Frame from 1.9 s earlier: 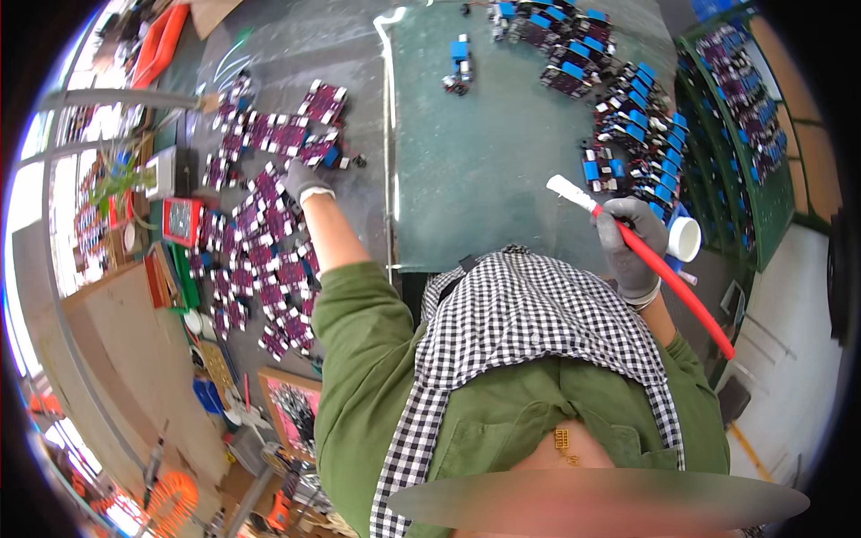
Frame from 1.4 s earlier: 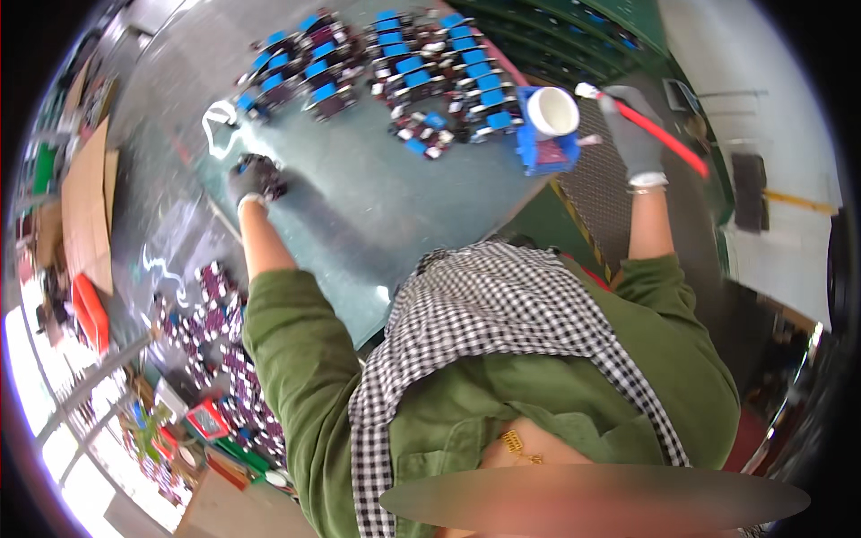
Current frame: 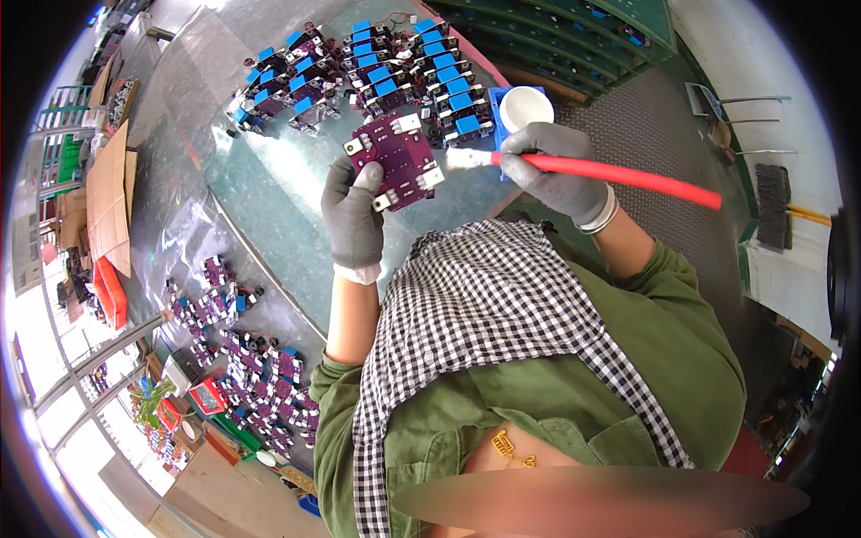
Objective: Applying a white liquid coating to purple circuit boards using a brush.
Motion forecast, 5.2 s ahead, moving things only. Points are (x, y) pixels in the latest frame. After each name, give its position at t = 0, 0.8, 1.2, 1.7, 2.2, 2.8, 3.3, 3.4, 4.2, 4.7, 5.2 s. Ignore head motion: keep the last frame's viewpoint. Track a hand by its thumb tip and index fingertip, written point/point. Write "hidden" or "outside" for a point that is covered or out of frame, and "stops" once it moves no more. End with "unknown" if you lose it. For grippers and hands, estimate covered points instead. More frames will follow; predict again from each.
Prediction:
red-handled brush: (584, 168) (577, 166) (497, 205) (375, 274) (353, 251) (597, 104) (562, 122) (564, 122) (546, 166) (564, 134) (550, 173)
purple circuit board: (396, 161) (385, 135) (304, 188) (250, 247) (263, 324) (254, 315) stops
purple circuit board: (307, 110) (307, 110) (307, 110) (307, 110) (307, 110) (312, 110) (358, 158) (369, 164) (357, 181) (376, 171) (361, 156)
left hand: (372, 165)/(367, 149) (342, 156)/(359, 116) (285, 214)/(284, 167) (250, 266)/(239, 236) (272, 312)/(271, 308) (319, 116)/(311, 103) (335, 170)/(337, 150) (349, 169)/(350, 154) (335, 187)/(329, 170) (308, 194)/(349, 150) (329, 192)/(338, 137)
right hand: (507, 159)/(510, 158) (500, 141)/(514, 135) (414, 189)/(426, 186) (311, 275)/(310, 272) (307, 250)/(304, 243) (546, 96)/(547, 93) (526, 107)/(520, 94) (508, 109)/(507, 98) (478, 165)/(483, 158) (538, 111)/(535, 106) (467, 150)/(485, 149)

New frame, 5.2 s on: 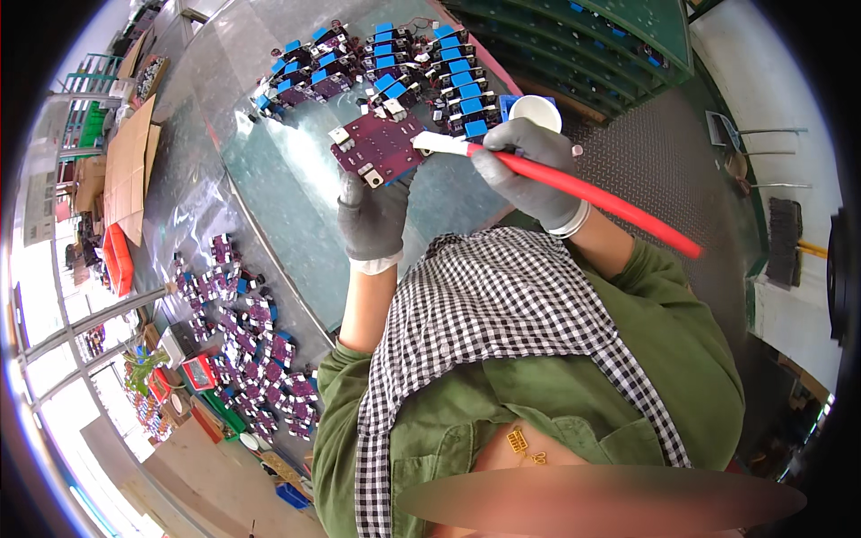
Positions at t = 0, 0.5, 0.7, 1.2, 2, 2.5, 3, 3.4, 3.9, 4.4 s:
red-handled brush: (560, 180) (482, 209) (430, 224) (365, 264) (439, 210) (656, 163) (581, 173) (591, 168) (607, 151) (589, 135)
purple circuit board: (381, 145) (314, 175) (271, 227) (272, 310) (250, 292) stops
purple circuit board: (412, 139) (412, 139) (412, 139) (412, 139) (412, 139) (437, 143) (373, 187) (414, 188) (428, 200) (449, 216)
left hand: (346, 178)/(361, 129) (308, 213)/(308, 170) (276, 252)/(273, 219) (278, 318)/(273, 300) (237, 299)/(256, 273) (457, 156)/(448, 129) (367, 169)/(372, 167) (349, 172)/(404, 163) (366, 161)/(421, 163) (396, 161)/(441, 178)
right hand: (482, 151)/(499, 152) (400, 208)/(407, 199) (368, 230)/(369, 224) (320, 261)/(321, 258) (373, 207)/(373, 203) (616, 128)/(618, 120) (563, 147)/(562, 135) (525, 155)/(529, 148) (538, 159)/(540, 157) (517, 152)/(518, 147)

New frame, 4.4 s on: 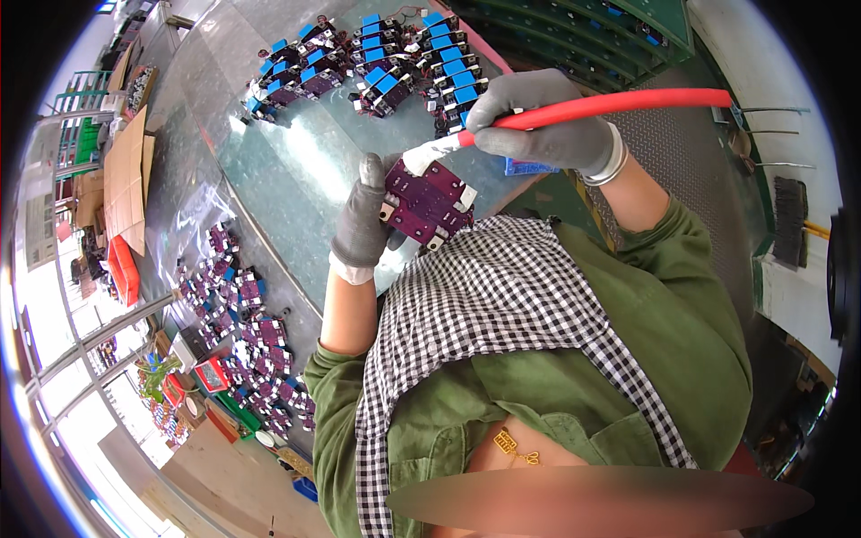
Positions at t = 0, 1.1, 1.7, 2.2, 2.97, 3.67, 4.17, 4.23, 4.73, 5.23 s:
red-handled brush: (565, 112) (539, 169) (438, 217) (452, 189) (570, 131) (558, 124) (624, 105) (625, 98) (602, 126) (554, 157)
purple circuit board: (428, 202) (381, 159) (310, 224) (264, 304) hidden hidden hidden hidden hidden hidden
purple circuit board: (382, 91) (382, 91) (382, 91) (382, 91) (384, 129) (356, 154) (350, 138) (365, 137) (395, 126) (349, 127)
left hand: (366, 154)/(418, 164) (368, 170)/(356, 159) (303, 243)/(293, 242) (265, 286)/(263, 302) (380, 124)/(368, 119) (362, 164)/(347, 143) (306, 169)/(334, 129) (293, 179)/(344, 124) (352, 143)/(382, 111) (318, 158)/(329, 119)
right hand: (488, 135)/(489, 129) (463, 149)/(472, 145) (377, 234)/(379, 228) (392, 190)/(393, 179) (555, 111)/(553, 104) (472, 119)/(478, 116) (562, 75)/(562, 74) (567, 77)/(568, 77) (551, 102)/(555, 93) (462, 147)/(473, 144)

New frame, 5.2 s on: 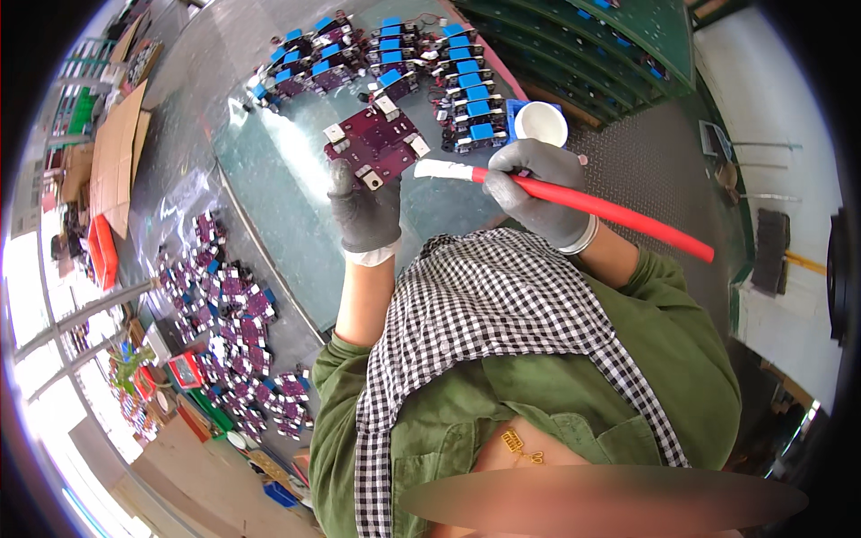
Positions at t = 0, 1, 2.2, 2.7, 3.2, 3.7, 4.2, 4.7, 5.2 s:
red-handled brush: (565, 196) (445, 226) (605, 152) (572, 154) (615, 133) (592, 160) (553, 183) (509, 193) (416, 206)
purple circuit board: (377, 143) (214, 243) hidden hidden hidden hidden hidden hidden hidden
purple circuit board: hidden hidden (372, 153) (392, 170) (377, 164) (406, 145) (396, 141) (352, 166) (313, 301)
left hand: (333, 167)/(344, 127) (253, 219)/(242, 222) (361, 159)/(356, 136) (389, 183)/(367, 158) (352, 183)/(352, 145) (371, 160)/(388, 128) (372, 165)/(382, 125) (340, 196)/(342, 159) (307, 319)/(303, 316)
right hand: (483, 177)/(493, 175) (384, 218)/(387, 212) (556, 127)/(559, 112) (495, 139)/(499, 130) (561, 115)/(560, 113) (553, 133)/(554, 124) (496, 156)/(503, 157) (443, 192)/(450, 191) (368, 221)/(369, 221)

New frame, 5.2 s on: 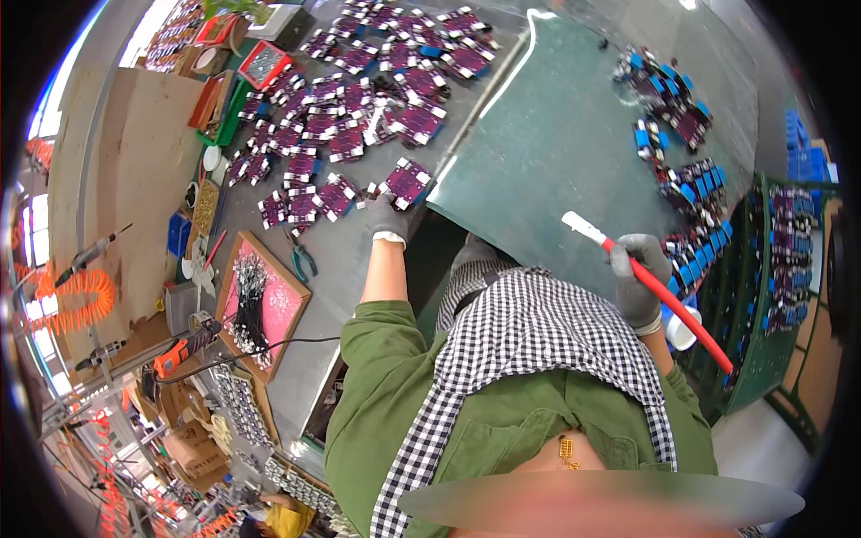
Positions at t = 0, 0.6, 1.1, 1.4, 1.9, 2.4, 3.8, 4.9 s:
red-handled brush: (652, 282) (627, 240) (644, 244) (656, 287) (670, 393) (687, 381) (662, 359) (605, 367)
purple circuit board: (405, 182) (343, 163) (372, 162) (349, 151) stops
purple circuit board: (650, 140) (650, 140) (650, 140) (650, 140) (622, 147) (614, 244) (607, 328) (562, 388)
left hand: (389, 185)/(384, 178) (397, 148)/(389, 134) (371, 181)/(361, 166) (439, 116)/(417, 78) (596, 162)/(613, 134) (563, 187)/(563, 194) (533, 225)/(564, 243) (503, 328)/(520, 288)
right hand: (617, 245)/(621, 247) (587, 197)/(590, 196) (607, 196)/(612, 194) (642, 235)/(650, 232) (675, 364)/(680, 361) (682, 351)/(689, 343) (627, 337)/(628, 333) (582, 342)/(588, 338)

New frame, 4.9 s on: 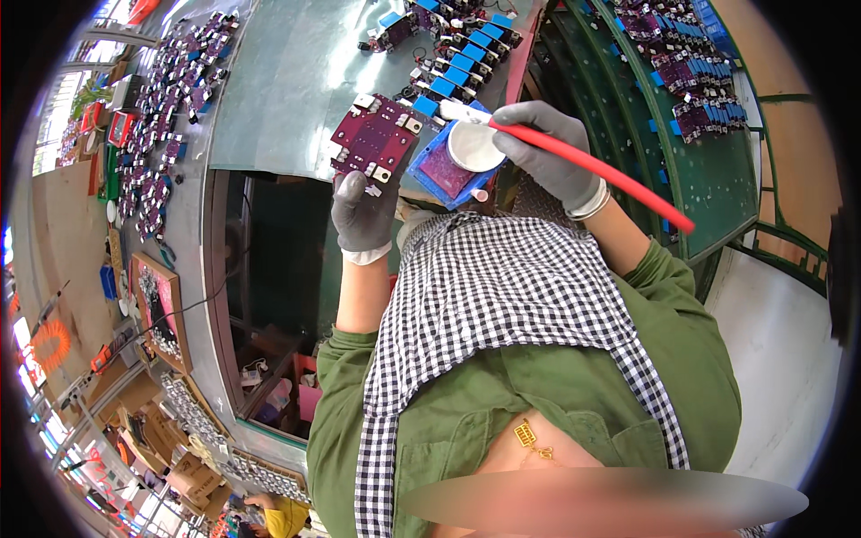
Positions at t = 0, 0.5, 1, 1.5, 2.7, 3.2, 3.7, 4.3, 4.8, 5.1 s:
red-handled brush: (570, 155) (552, 182) (566, 182) (570, 210) (582, 157) (582, 183) (604, 161) (540, 150) (650, 138) (586, 170)
purple circuit board: (375, 137) (385, 133) (314, 117) (241, 78) stops
purple circuit board: (391, 30) (391, 30) (391, 30) (440, 17) (367, 88) (420, 101) (409, 61) (370, 70) (280, 66) (280, 66)
left hand: (359, 179)/(364, 128) (367, 171)/(362, 126) (309, 126)/(320, 116) (454, 49)/(426, 19) (392, 112)/(373, 99) (355, 95)/(401, 88) (368, 86)/(385, 62) (335, 88)/(354, 67) (327, 83)/(325, 92) (479, 115)/(490, 88)
right hand: (505, 140)/(504, 126) (460, 164)/(472, 155) (499, 163)/(503, 155) (556, 180)/(556, 173) (498, 133)/(496, 127) (554, 145)/(551, 136) (523, 108)/(533, 106) (436, 121)/(445, 116) (586, 103)/(592, 100) (570, 135)/(568, 129)

